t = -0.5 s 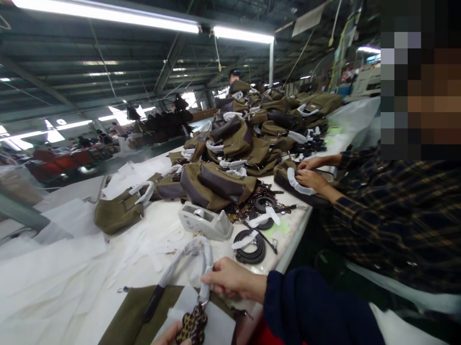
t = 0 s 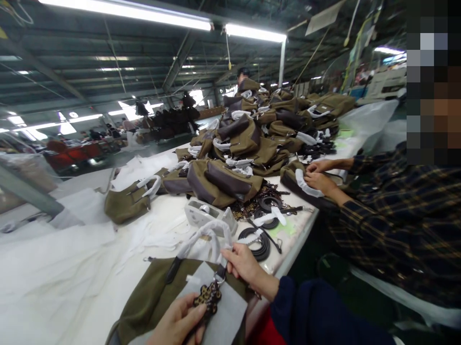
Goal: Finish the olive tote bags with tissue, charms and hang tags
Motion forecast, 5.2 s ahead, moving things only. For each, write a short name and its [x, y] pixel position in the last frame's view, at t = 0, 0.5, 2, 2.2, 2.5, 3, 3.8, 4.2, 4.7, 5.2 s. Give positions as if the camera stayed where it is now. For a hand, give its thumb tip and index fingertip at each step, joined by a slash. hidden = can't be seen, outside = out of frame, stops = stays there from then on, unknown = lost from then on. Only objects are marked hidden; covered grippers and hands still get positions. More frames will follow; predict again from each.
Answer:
olive tote bag with wrapped handles: [180, 302] [174, 313] stops
white tissue sheet: [215, 310] [205, 323] [199, 331] [199, 328] [194, 314] [181, 318] [177, 315] [167, 321] [167, 320] [172, 319]
left hand: [210, 302]/[209, 311] [207, 299]/[205, 314] [203, 309]/[207, 300] [202, 309]/[207, 299] [199, 315]/[210, 307] unknown
right hand: [221, 248]/[225, 256] [213, 305]/[205, 295] [226, 341]/[224, 320] [224, 315]/[227, 316] [203, 298]/[209, 295] [206, 293]/[210, 293] [200, 285]/[198, 280] [206, 290]/[212, 294] [212, 297]/[214, 302] [220, 310]/[212, 294]

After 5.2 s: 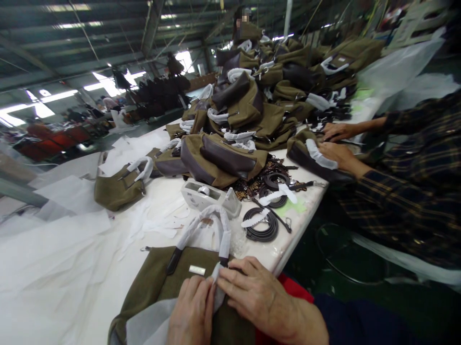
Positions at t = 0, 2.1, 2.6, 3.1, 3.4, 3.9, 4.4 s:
white tissue sheet: [176, 312] hidden hidden [193, 295] [180, 306] [172, 317] [168, 323]
piece of clear tape: hidden hidden [232, 187] [235, 205] [208, 250] [209, 278] [208, 281]
right hand: [229, 299]/[219, 284] [225, 192]/[227, 195] [233, 188]/[239, 191] [233, 206]/[242, 209] [209, 251]/[218, 253] [212, 279]/[213, 284] [210, 286]/[218, 288]

